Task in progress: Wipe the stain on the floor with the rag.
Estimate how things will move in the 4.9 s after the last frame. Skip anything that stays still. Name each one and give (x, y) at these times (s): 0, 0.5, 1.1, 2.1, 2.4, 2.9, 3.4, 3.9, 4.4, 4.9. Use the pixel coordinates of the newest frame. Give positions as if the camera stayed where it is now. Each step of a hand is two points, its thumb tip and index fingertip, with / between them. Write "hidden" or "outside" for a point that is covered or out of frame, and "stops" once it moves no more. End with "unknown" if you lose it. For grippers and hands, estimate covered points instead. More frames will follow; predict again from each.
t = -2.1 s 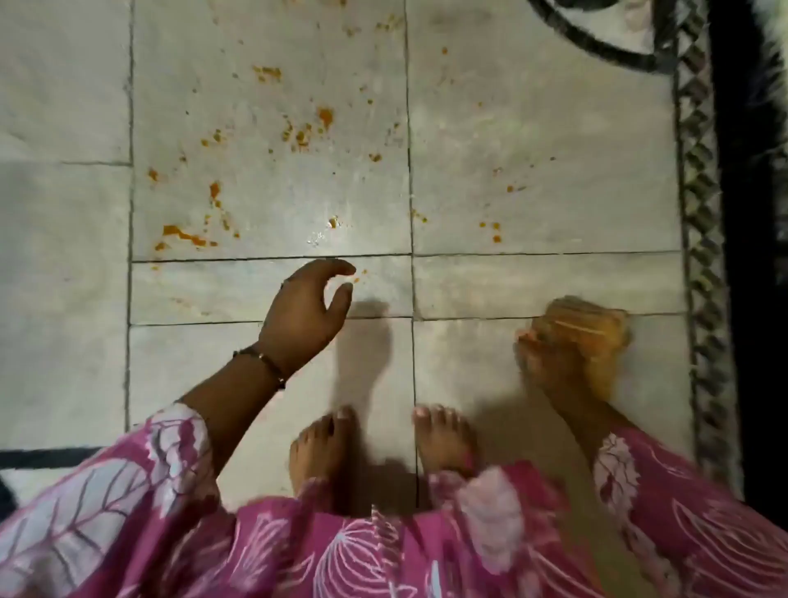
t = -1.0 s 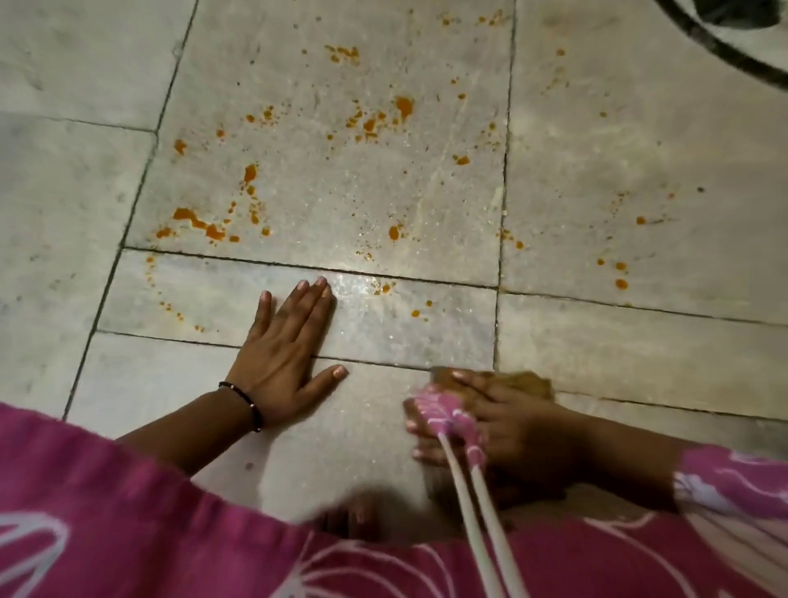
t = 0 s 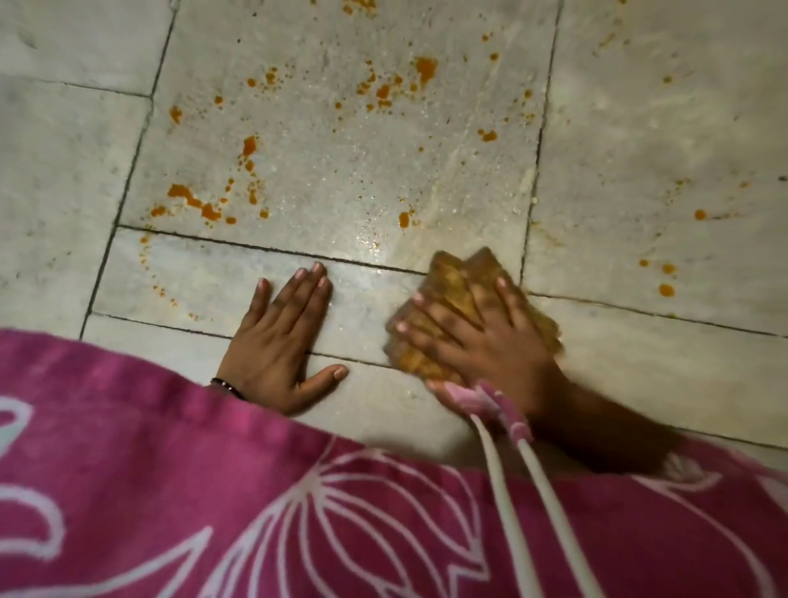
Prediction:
yellow-brown folded rag: (473, 321) (580, 353) (689, 310) (593, 270) (732, 325) (664, 348) (672, 280) (718, 169) (767, 175) outside
left hand: (345, 363)/(325, 285) (479, 368)/(490, 276) (482, 368)/(503, 291) (479, 367)/(505, 288) (479, 369)/(505, 289) (479, 369)/(504, 289) (537, 309)/(567, 257) stops
right hand: (426, 377)/(408, 320) (548, 410)/(545, 345) (665, 330)/(674, 275) (546, 314)/(567, 246) (672, 326)/(719, 269) (616, 409)/(609, 332) (607, 320)/(617, 252) (655, 164)/(694, 115) (704, 151)/(747, 111) (731, 189)/(771, 146)

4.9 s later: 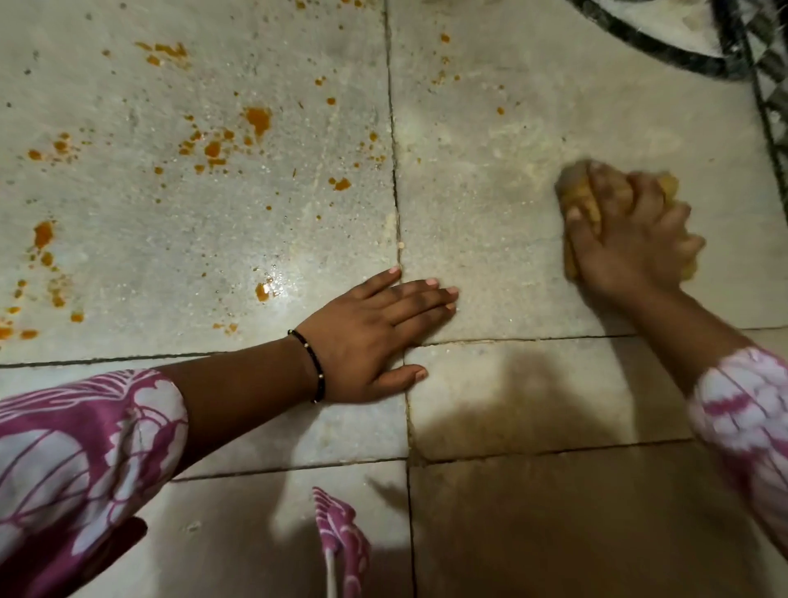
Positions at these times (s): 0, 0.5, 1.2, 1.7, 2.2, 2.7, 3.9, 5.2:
yellow-brown folded rag: (625, 226) (636, 240) (567, 194) (326, 403) (320, 390) (372, 374) (119, 449) outside
left hand: (426, 361)/(449, 296) (425, 362)/(448, 298) (422, 364)/(445, 300) (183, 437)/(137, 352) (168, 446)/(107, 358) (232, 416)/(176, 339) outside outside
right hand: (575, 208)/(598, 164) (587, 236)/(603, 186) (516, 192)/(528, 135) (295, 490)/(263, 426) (269, 441)/(264, 372) (315, 401)/(331, 332) (78, 538)/(69, 484) outside

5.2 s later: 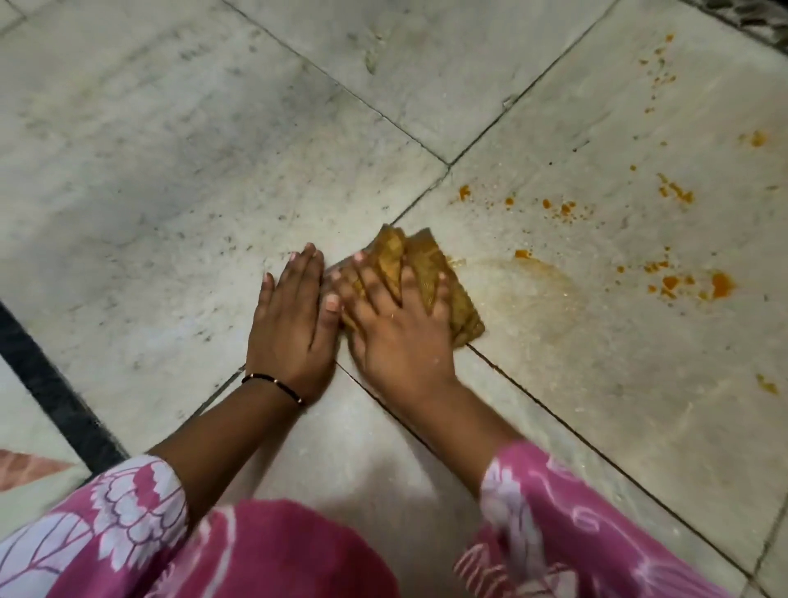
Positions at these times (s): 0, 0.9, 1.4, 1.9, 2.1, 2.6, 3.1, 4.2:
yellow-brown folded rag: (406, 293) (578, 274) (541, 262) (553, 359) (648, 339) (461, 376) (558, 323) (618, 448)
left hand: (333, 291)/(317, 250) (342, 291)/(322, 251) (348, 295)/(325, 253) (450, 335)/(426, 268) (454, 340)/(433, 274) (352, 298)/(351, 259) (380, 311)/(364, 263) (374, 313)/(364, 265)
right hand: (349, 323)/(343, 277) (523, 287)/(534, 237) (487, 269)/(500, 222) (493, 384)/(498, 324) (577, 354)/(606, 297) (408, 394)/(396, 345) (525, 288)/(580, 252) (578, 441)/(601, 381)

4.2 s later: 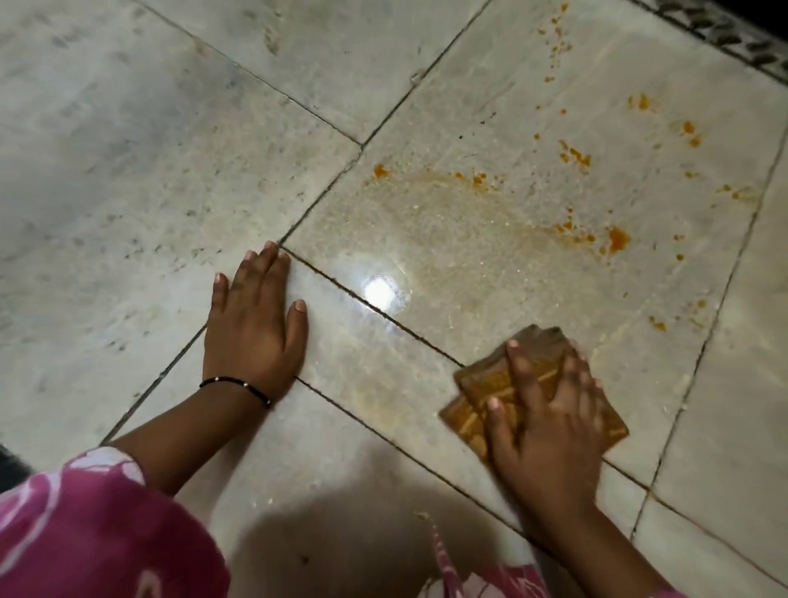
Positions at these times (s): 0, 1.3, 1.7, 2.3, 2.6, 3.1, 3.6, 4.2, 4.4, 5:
yellow-brown folded rag: (533, 397) (531, 394) (487, 283) (490, 302) (441, 326) (487, 215) (503, 197) (639, 399) (561, 425) (615, 408)
left hand: (297, 300)/(283, 254) (295, 295)/(270, 253) (285, 294)/(269, 251) (355, 310)/(305, 241) (349, 294)/(306, 237) (350, 287)/(308, 236) (349, 286)/(306, 238) (425, 311)/(390, 244) (536, 324)/(510, 229) (558, 350)/(542, 277)
right hand: (499, 397)/(517, 339) (495, 396)/(509, 341) (465, 280)/(466, 240) (477, 297)/(462, 258) (416, 331)/(411, 283) (472, 208)/(477, 165) (476, 188)/(467, 151) (595, 408)/(608, 337) (522, 463)/(507, 375) (576, 456)/(558, 367)

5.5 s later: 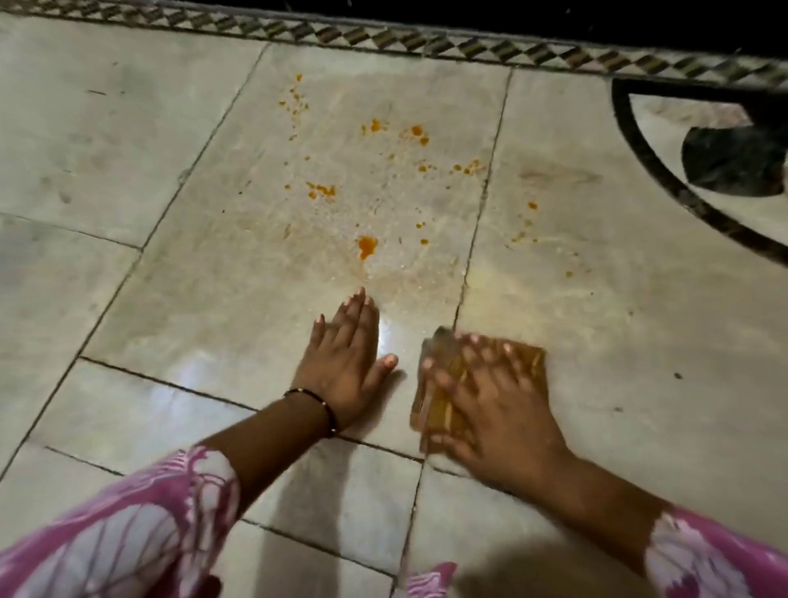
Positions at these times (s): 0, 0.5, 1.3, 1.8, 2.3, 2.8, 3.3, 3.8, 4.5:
yellow-brown folded rag: (478, 392) (509, 277) (512, 381) (528, 275) (597, 240) (570, 280) (543, 334) (509, 344) (575, 330)
left hand: (396, 357)/(370, 295) (418, 378)/(398, 318) (417, 380)/(398, 318) (418, 381)/(399, 319) (419, 380)/(398, 320) (417, 380)/(398, 321) (418, 380)/(397, 321) (418, 380)/(397, 321) (460, 361)/(450, 303)
right hand: (431, 435)/(431, 358) (450, 298)/(482, 247) (472, 415)/(470, 338) (479, 291)/(494, 232) (559, 240)/(573, 190) (536, 296)/(537, 235) (513, 370)/(502, 298) (477, 371)/(474, 307) (535, 345)/(546, 282)

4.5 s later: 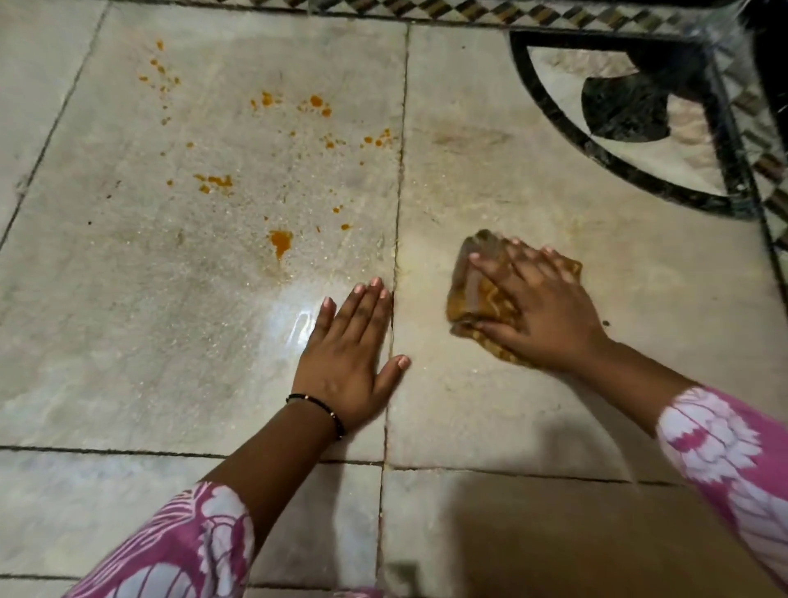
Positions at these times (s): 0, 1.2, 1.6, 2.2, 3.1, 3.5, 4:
yellow-brown folded rag: (511, 296) (442, 237) (509, 196) (548, 233) (580, 420) (552, 289) (502, 316)
left hand: (403, 349)/(383, 289) (404, 350)/(386, 290) (404, 351)/(386, 289) (405, 351)/(386, 290) (405, 352)/(384, 290) (405, 353)/(386, 291) (186, 395)/(221, 313)
right hand: (475, 318)/(476, 251) (419, 251)/(403, 200) (475, 200)/(484, 159) (507, 237)/(526, 190) (560, 470)/(534, 391) (504, 309)/(533, 252) (467, 320)/(452, 258)

